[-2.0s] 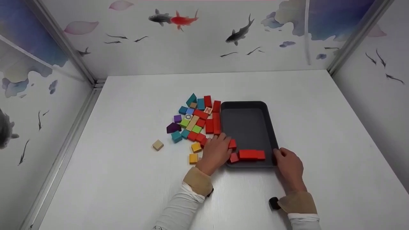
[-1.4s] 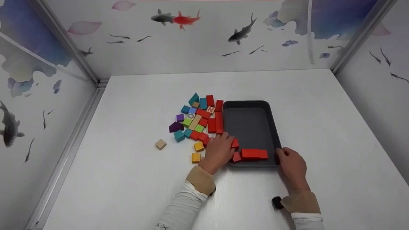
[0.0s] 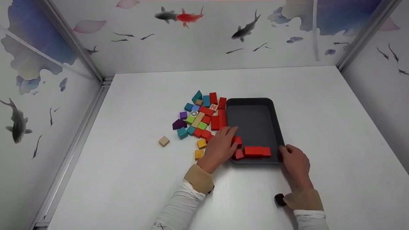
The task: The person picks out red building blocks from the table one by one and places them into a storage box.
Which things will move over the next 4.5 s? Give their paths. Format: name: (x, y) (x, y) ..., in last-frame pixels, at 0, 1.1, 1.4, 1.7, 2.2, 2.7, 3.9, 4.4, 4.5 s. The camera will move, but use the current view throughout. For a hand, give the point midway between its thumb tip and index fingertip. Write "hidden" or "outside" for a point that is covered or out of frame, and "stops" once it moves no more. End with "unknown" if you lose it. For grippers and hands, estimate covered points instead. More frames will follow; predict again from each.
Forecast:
red cube block: (210, 138) (212, 138) (215, 139) (214, 139) (214, 138) (214, 138) (223, 130) (234, 135) (237, 135)
left hand: (241, 136) (218, 135) (221, 138) (220, 138) (220, 137) (220, 139) (226, 132) (240, 135) (244, 135)

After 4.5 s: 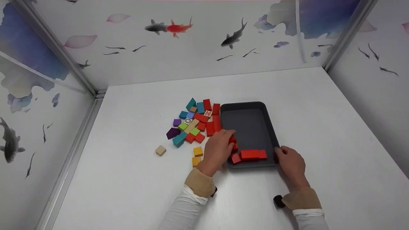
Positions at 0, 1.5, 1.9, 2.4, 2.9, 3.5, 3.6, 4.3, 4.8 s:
red cube block: (232, 139) (244, 142) stops
left hand: (238, 139) (250, 141) (249, 142) (249, 138) (213, 126) (196, 130) (197, 133) (195, 138) (196, 142)

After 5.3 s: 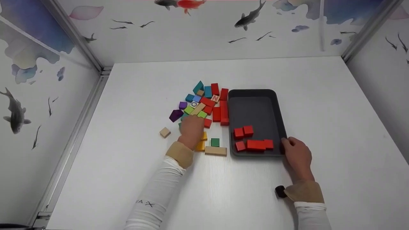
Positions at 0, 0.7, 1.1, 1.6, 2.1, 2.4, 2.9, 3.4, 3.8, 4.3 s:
red cube block: hidden hidden hidden (219, 113) (244, 122) (253, 127) (261, 128) (259, 130) stops
left hand: (202, 128) (205, 125) (209, 121) (226, 119) (248, 123) (256, 127) (262, 131) (260, 132) stops

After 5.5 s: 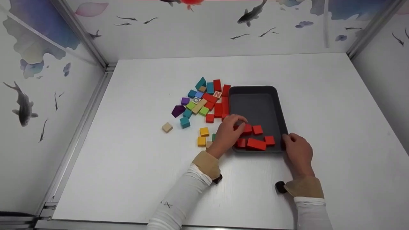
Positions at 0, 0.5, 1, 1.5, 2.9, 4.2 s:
red cube block: (210, 118) (210, 118) (210, 118) (211, 118) hidden (260, 114)
left hand: (248, 123) (216, 113) (215, 117) (217, 120) (215, 122) (264, 117)

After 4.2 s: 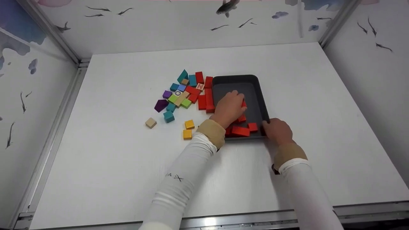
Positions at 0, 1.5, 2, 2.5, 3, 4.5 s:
red cube block: (243, 103) (252, 117) stops
left hand: (247, 106) (251, 107) (213, 94) (210, 107) (207, 111) (210, 107)
right hand: (268, 125) (269, 126) (269, 126) (269, 119) stops

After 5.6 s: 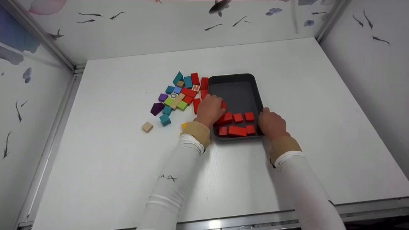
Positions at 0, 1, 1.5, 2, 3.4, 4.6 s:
left hand: (226, 108) (226, 109) (223, 98) (207, 102) (196, 104) (228, 101)

